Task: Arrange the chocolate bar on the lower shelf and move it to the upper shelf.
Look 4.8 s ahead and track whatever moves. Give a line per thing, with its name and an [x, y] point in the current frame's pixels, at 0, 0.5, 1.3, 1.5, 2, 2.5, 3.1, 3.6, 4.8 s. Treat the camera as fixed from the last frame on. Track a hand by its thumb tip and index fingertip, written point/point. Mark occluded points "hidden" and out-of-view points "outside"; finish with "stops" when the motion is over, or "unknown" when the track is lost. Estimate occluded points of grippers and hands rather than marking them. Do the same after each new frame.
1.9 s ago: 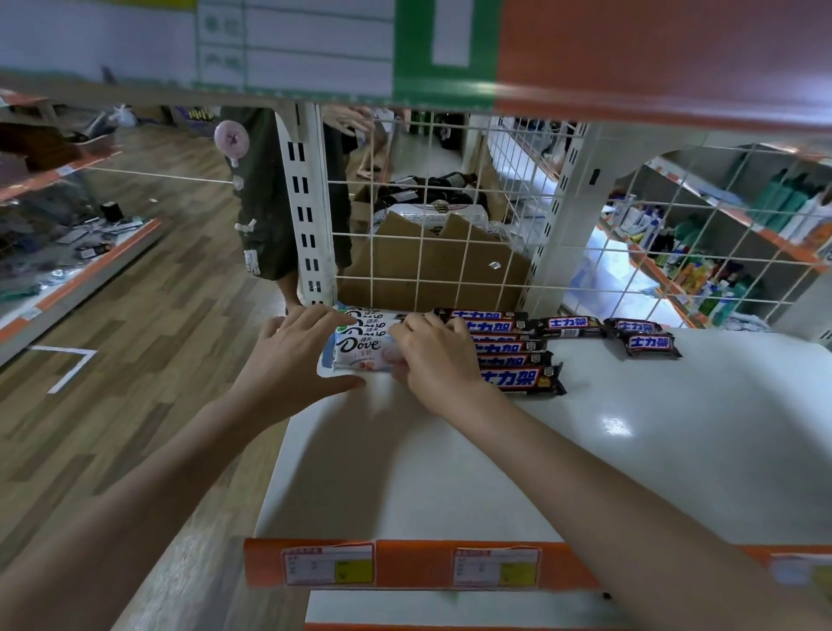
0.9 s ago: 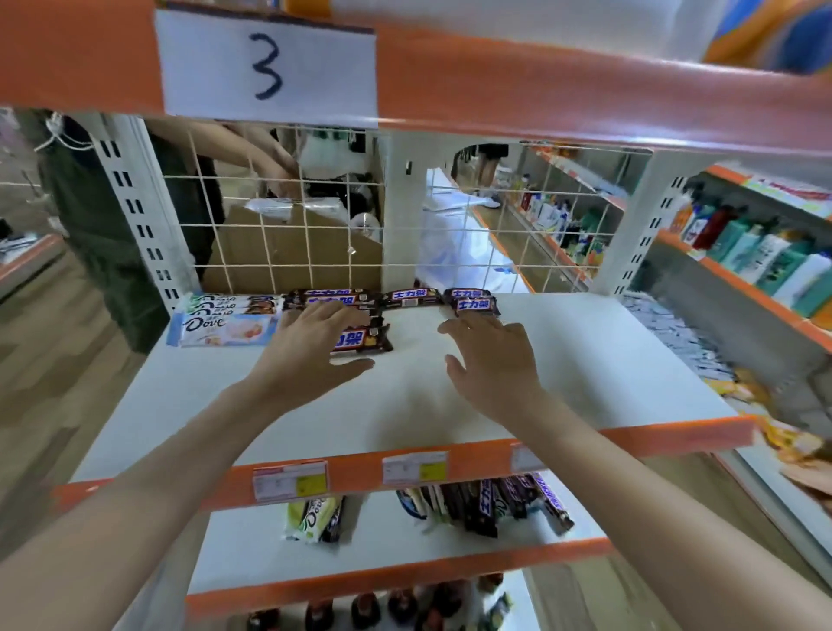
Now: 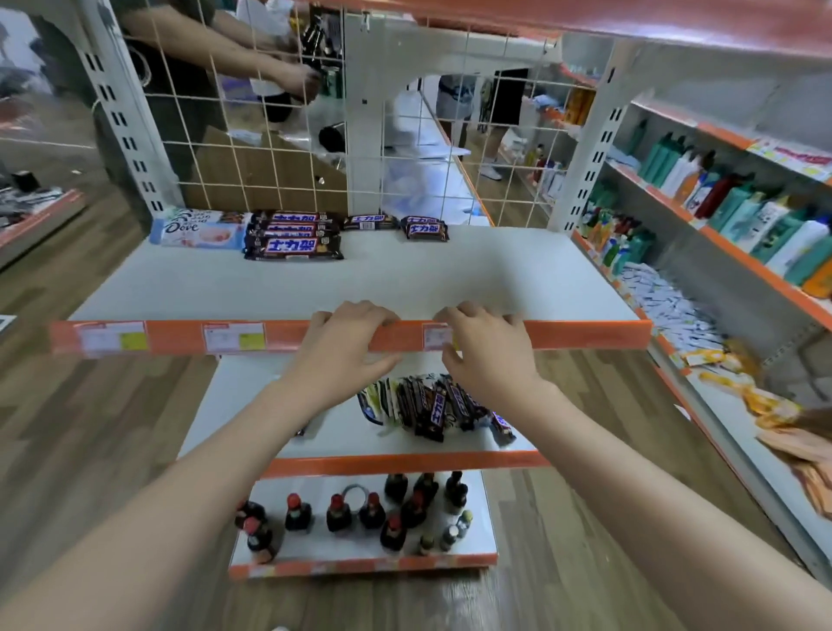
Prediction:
blue and brown Dove bar: hidden hidden hidden hidden hidden [381, 394] [381, 394] [356, 396] [353, 409]
yellow and white Dove bar: hidden hidden [391, 396] [391, 396] [391, 396] [391, 396] [391, 394] [362, 413] [367, 433]
left hand: [403, 350]/[398, 313] [393, 426]/[387, 390] [375, 483]/[372, 453] [374, 472]/[371, 446] [376, 445]/[374, 427] [392, 429]/[389, 419] [377, 418]/[378, 425] [335, 407]/[331, 398] [341, 423]/[338, 404]
right hand: [450, 340]/[439, 314] [426, 410]/[417, 378] [393, 471]/[385, 444] [392, 458]/[387, 434] [393, 434]/[388, 420] [398, 428]/[392, 405] [395, 414]/[386, 396] [381, 419]/[360, 390] [381, 438]/[377, 425]

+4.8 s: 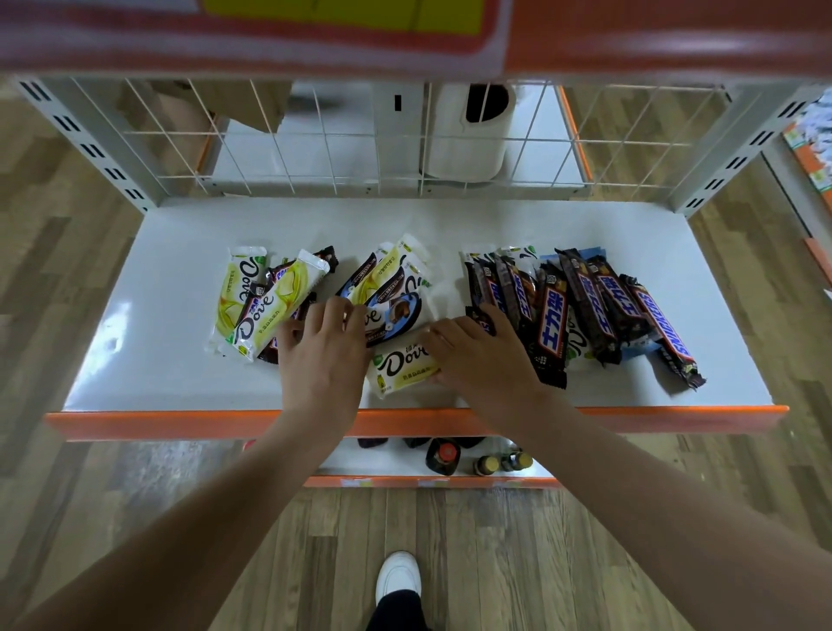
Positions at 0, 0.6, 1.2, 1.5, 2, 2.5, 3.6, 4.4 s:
blue and brown Dove bar: [383, 319] [352, 303] [374, 339] [380, 365] [254, 501] hidden hidden outside
yellow and white Dove bar: [412, 363] [404, 354] [414, 369] [445, 405] [478, 605] hidden hidden hidden
left hand: [361, 345]/[355, 307] [351, 330]/[327, 298] [353, 378]/[349, 327] [359, 422]/[367, 354] outside/[292, 474] unknown
right hand: [439, 373]/[432, 348] [421, 372]/[427, 336] [446, 398]/[452, 350] [493, 423]/[496, 367] [542, 626]/[587, 469] unknown

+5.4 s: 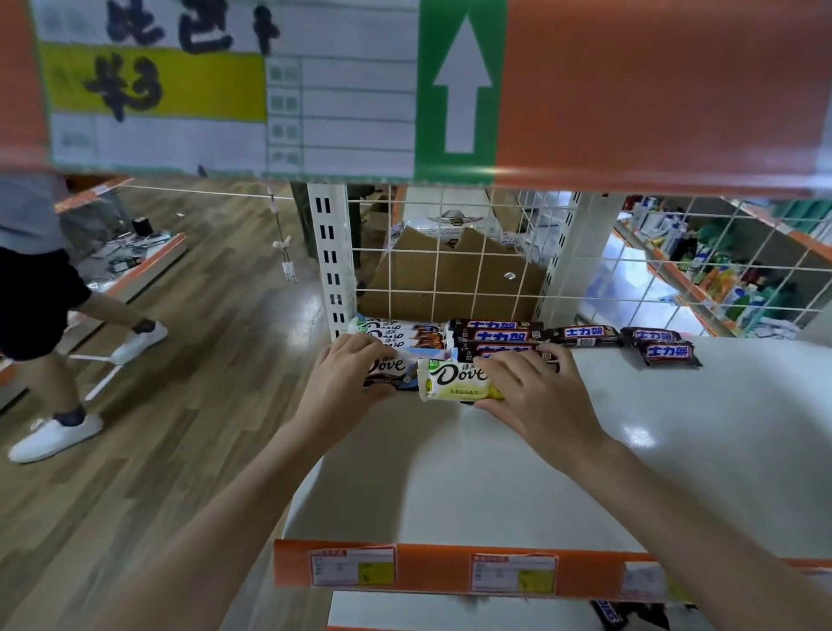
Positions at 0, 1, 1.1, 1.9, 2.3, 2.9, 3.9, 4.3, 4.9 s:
yellow and white Dove bar: [465, 380] [391, 379] [391, 380] [412, 386] stops
left hand: [394, 386]/[392, 351] [379, 417]/[367, 351] [380, 417]/[368, 352] [446, 407]/[442, 360] [602, 433]/[599, 381] outside outside outside/[722, 615] [680, 607]/[643, 566]
right hand: [480, 401]/[488, 357] [415, 396]/[404, 372] [420, 392]/[405, 367] [489, 393]/[480, 357] [665, 435]/[650, 393] outside outside outside [692, 602]/[680, 568]

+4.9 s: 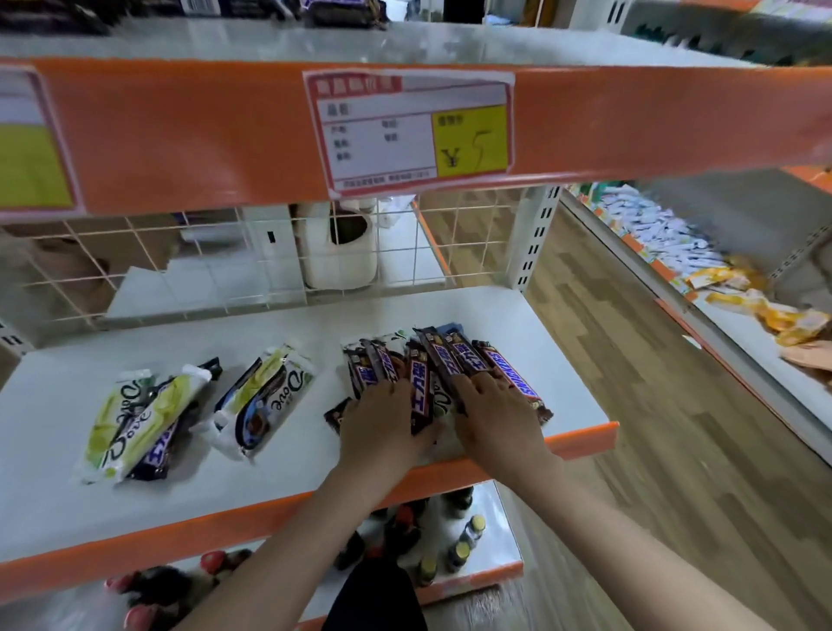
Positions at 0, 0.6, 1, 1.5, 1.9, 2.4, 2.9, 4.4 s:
brown Snickers bar: [419, 386] [389, 377] [384, 378] [386, 379] [384, 367] [389, 361] [391, 363] hidden
brown Snickers bar: [443, 360] [425, 408] [414, 406] [411, 410] [423, 405] [464, 422] [565, 496] hidden
left hand: [445, 412]/[412, 382] [395, 391]/[375, 365] [386, 386]/[368, 364] [383, 388]/[376, 364] [386, 373]/[375, 350] [388, 380]/[371, 342] [396, 398]/[372, 320] unknown
right hand: [461, 402]/[453, 371] [433, 383]/[404, 358] [434, 406]/[417, 388] [433, 415]/[419, 403] [454, 401]/[446, 393] [497, 442]/[483, 402] [559, 494]/[564, 432] outside

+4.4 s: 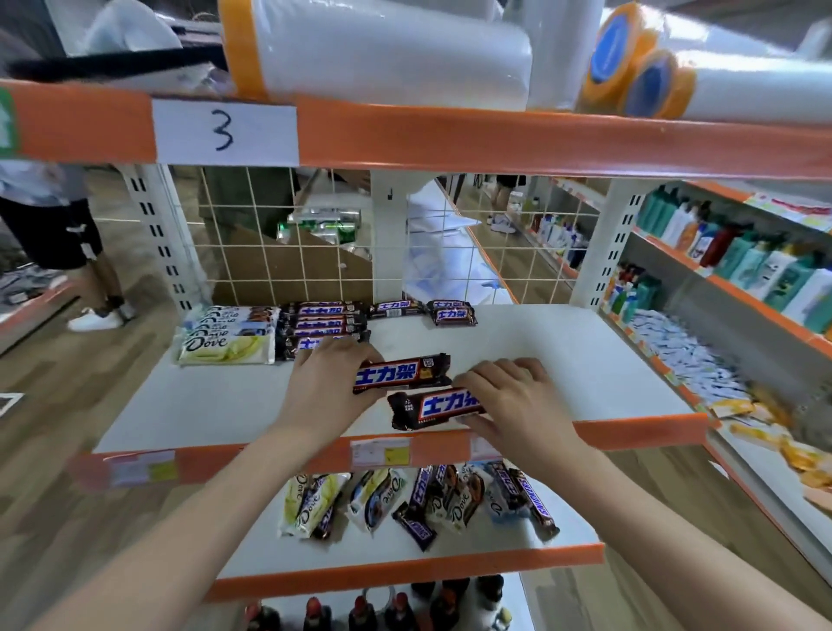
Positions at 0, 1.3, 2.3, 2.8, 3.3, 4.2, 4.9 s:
brown Snickers bar: [390, 373] [321, 351] [320, 354] [315, 349] stops
brown Snickers bar: [445, 405] [381, 329] [366, 336] [319, 357] [311, 364] stops
left hand: [388, 381]/[381, 360] [317, 357]/[314, 333] [317, 354]/[314, 330] [289, 374]/[279, 327] [288, 373]/[279, 332] [306, 365]/[298, 329] [402, 380]/[391, 345]
right hand: [462, 424]/[463, 386] [384, 343]/[391, 317] [371, 352]/[377, 325] [326, 363]/[327, 339] [312, 370]/[324, 348] [345, 364]/[361, 341] [444, 367]/[455, 357]

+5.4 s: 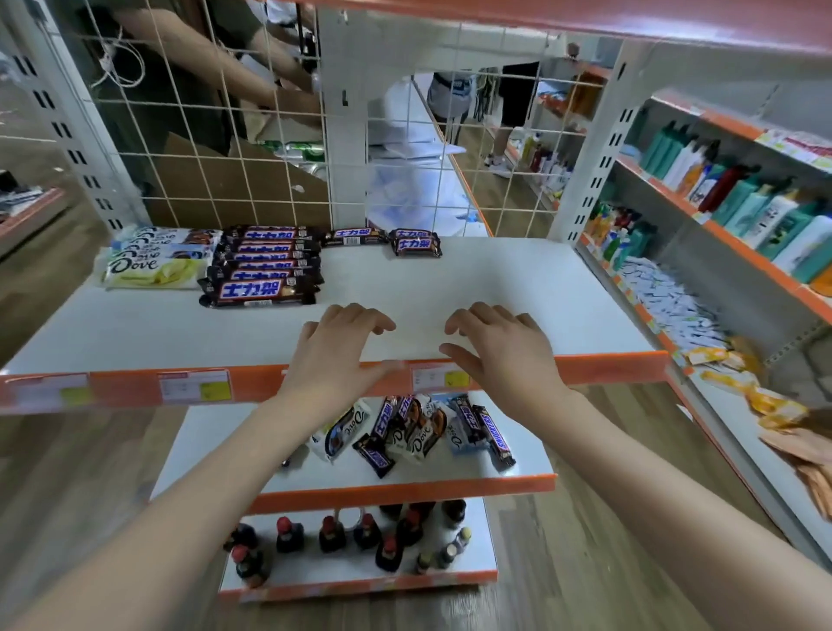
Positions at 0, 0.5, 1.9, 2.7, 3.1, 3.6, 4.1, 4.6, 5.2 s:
white and brown swirl Dove bar: [406, 422] [406, 422] [406, 422] [408, 430] [406, 431] [416, 433] [443, 441] [438, 413] [363, 324]
white Dove bar with green corner: [426, 432] [426, 432] [426, 432] [418, 453] [412, 457] [420, 470] [439, 492] [439, 468] [406, 383]
left hand: [405, 356]/[397, 322] [452, 428]/[445, 395] [402, 443]/[401, 429] [412, 438]/[398, 416] [406, 438]/[396, 417] [404, 450]/[396, 425] [425, 466]/[414, 430] [405, 459]/[396, 411] [364, 356]/[354, 313]
right hand: [443, 344]/[453, 329] [478, 420]/[490, 412] [437, 441]/[424, 415] [426, 455]/[414, 431] [429, 465]/[422, 443] [432, 490]/[437, 457] [468, 511]/[461, 475] [466, 477]/[457, 440] [431, 391]/[426, 354]

